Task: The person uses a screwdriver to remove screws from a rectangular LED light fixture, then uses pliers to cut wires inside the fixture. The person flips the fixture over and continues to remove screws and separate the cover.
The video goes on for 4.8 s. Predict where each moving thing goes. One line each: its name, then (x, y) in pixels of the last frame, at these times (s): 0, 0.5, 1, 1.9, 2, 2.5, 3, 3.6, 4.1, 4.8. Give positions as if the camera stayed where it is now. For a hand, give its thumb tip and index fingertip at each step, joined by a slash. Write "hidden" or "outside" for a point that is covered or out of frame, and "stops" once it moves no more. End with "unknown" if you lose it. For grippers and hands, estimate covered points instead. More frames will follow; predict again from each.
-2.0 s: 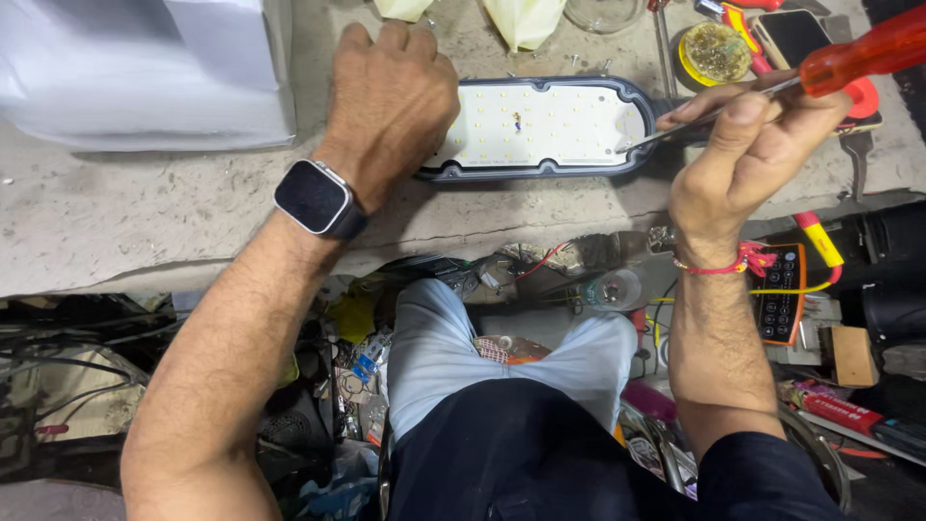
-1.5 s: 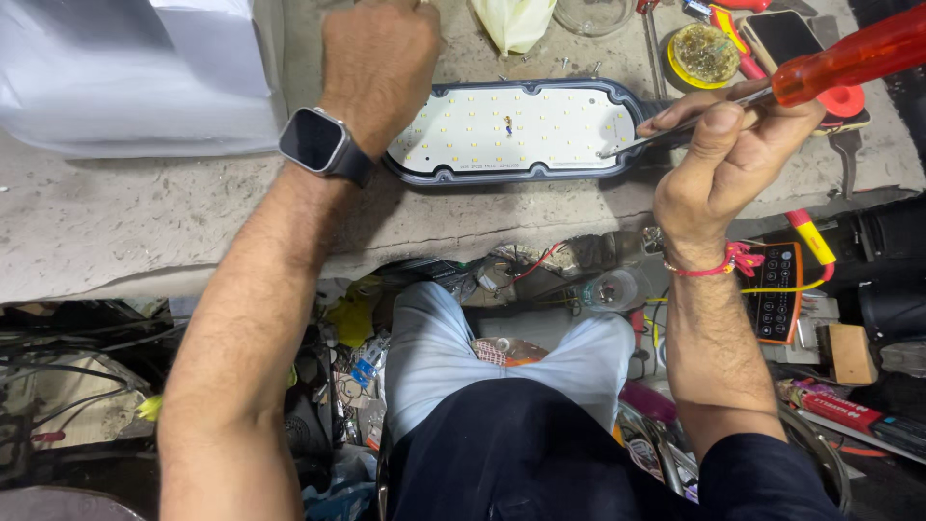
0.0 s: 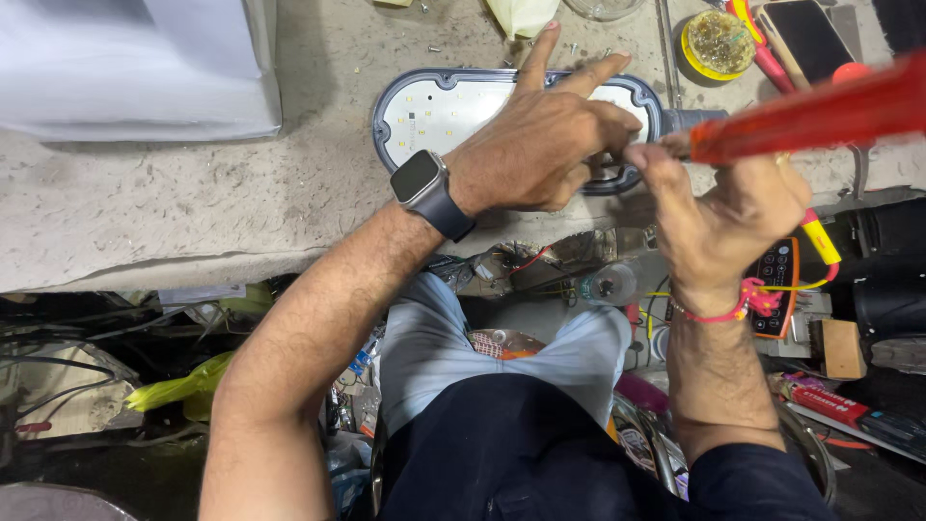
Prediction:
red-handled screwdriver: (709, 142) (733, 126) (753, 94) (867, 15) (853, 13) (847, 10) (833, 16) (688, 42) (734, 17) outside
left hand: (558, 168)/(616, 147) (588, 176)/(612, 146) (601, 174)/(609, 144) (616, 139)/(619, 125) (607, 149)/(611, 142) (633, 130)/(626, 111) (596, 47)/(565, 46) (605, 105)/(605, 48) (619, 107)/(601, 86) (626, 105)/(609, 84)
right hand: (652, 146)/(684, 133) (657, 128)/(678, 105) (673, 114)/(709, 82) (777, 17)/outside (774, 23)/(812, 4) (768, 21)/outside (742, 43)/(786, 14) (642, 50)/(673, 29) (663, 46)/(697, 3) (689, 24)/outside

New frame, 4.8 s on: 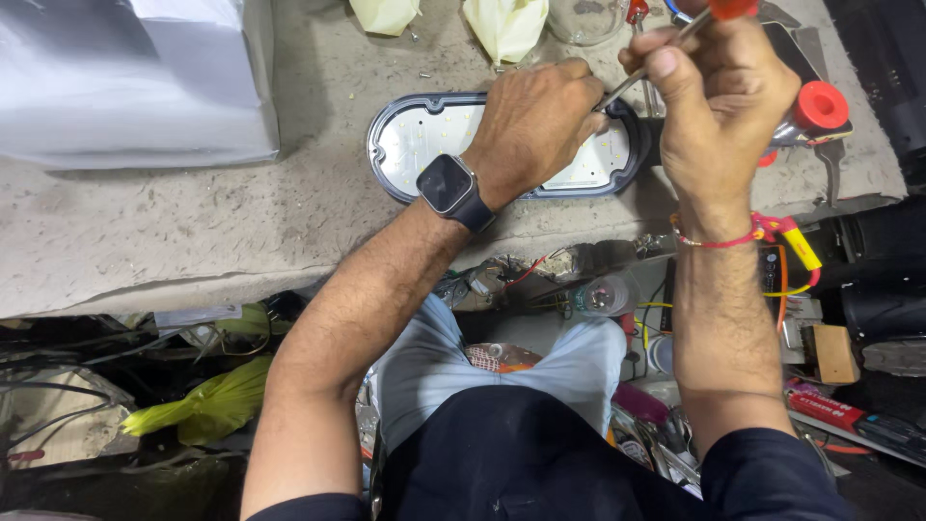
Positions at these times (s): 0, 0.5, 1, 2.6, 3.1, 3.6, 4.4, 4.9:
red-handled screwdriver: (712, 13) hidden hidden hidden hidden outside stops
white LED board: (572, 162) (560, 158) (500, 140) hidden (415, 72) (415, 72) (396, 55) (405, 47)
grey oval light fixture housing: (509, 145) (509, 145) (509, 145) (509, 145) (528, 144) (516, 136) (494, 132) (500, 134)
small silver LED driver with wires: hidden hidden hidden (511, 173) (494, 163) (490, 135) stops
red and yellow cutting pliers: (705, 38) (705, 38) (705, 38) (705, 38) (705, 38) (705, 38) (705, 38) (734, 131)
left hand: (602, 125)/(585, 106) (603, 83)/(598, 72) (479, 32)/(465, 27) unknown

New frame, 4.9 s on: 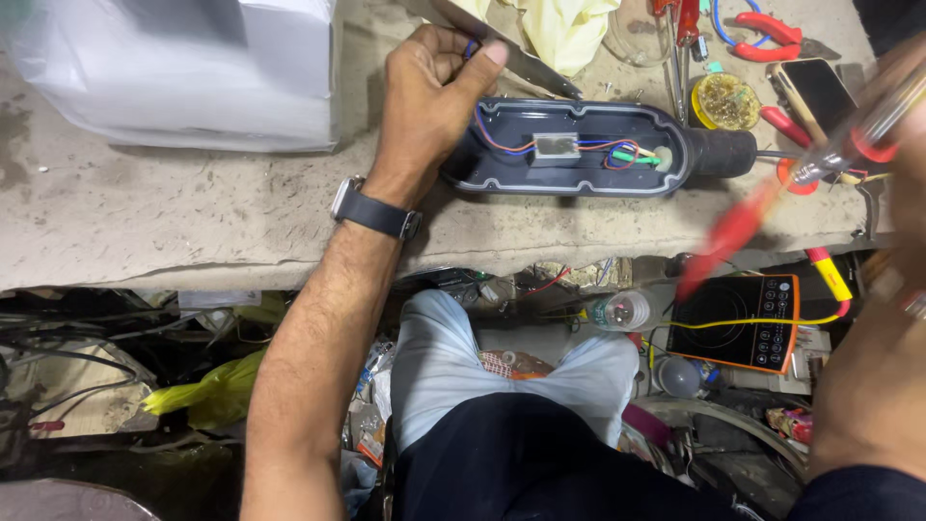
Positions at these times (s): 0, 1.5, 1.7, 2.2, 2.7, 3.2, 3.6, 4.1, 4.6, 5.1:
white LED board: (499, 46) (566, 0) (564, 2) (505, 43) (512, 61) stops
small silver LED driver with wires: (556, 146) (556, 146) (556, 146) (556, 146) (544, 135) (532, 124) (522, 115) (504, 128) stops
red and yellow cutting pliers: (817, 166) (637, 73) (628, 67) (636, 61) (754, 132) (717, 160) (637, 166) (571, 154) (565, 153) (574, 148)
left hand: (495, 46)/(484, 41) (583, 71)/(564, 33) (578, 80)/(571, 49) (577, 92)/(592, 59) (614, 134)/(643, 117) (546, 130)/(544, 99) (521, 122)/(512, 100) (509, 107)/(498, 109) (506, 107)/(493, 111) (508, 104)/(496, 103)
right hand: (727, 194)/(743, 163) (653, 67)/(601, 80) (651, 65)/(602, 81) (657, 84)/(642, 94) (733, 191)/(720, 125) (688, 221)/(710, 113) (624, 222)/(651, 94) (579, 203)/(577, 67) (569, 205)/(573, 68) (580, 209)/(588, 62)

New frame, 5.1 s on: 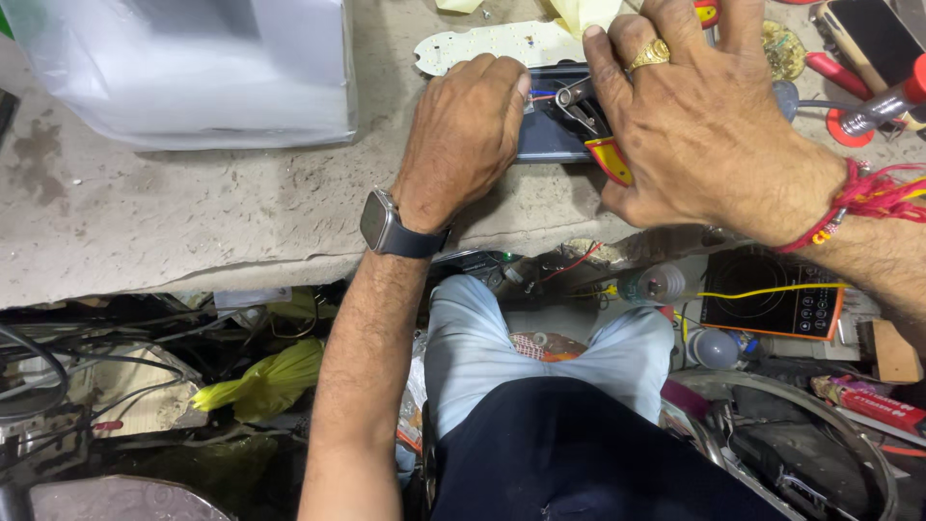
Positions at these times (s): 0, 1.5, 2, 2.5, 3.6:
small silver LED driver with wires: (525, 101) (506, 71) (507, 74) (456, 40) (567, 44)
red and yellow cutting pliers: (602, 123) (692, 108) (610, 112) (709, 11) outside
left hand: (527, 85)/(514, 85) (502, 43)/(502, 50) (497, 47)/(497, 68) (444, 37)/(441, 1) (498, 89)/outside
right hand: (609, 187)/(610, 31) (682, 179)/(705, 27) (609, 179)/(618, 47) (681, 80)/outside (606, 35)/(615, 22)

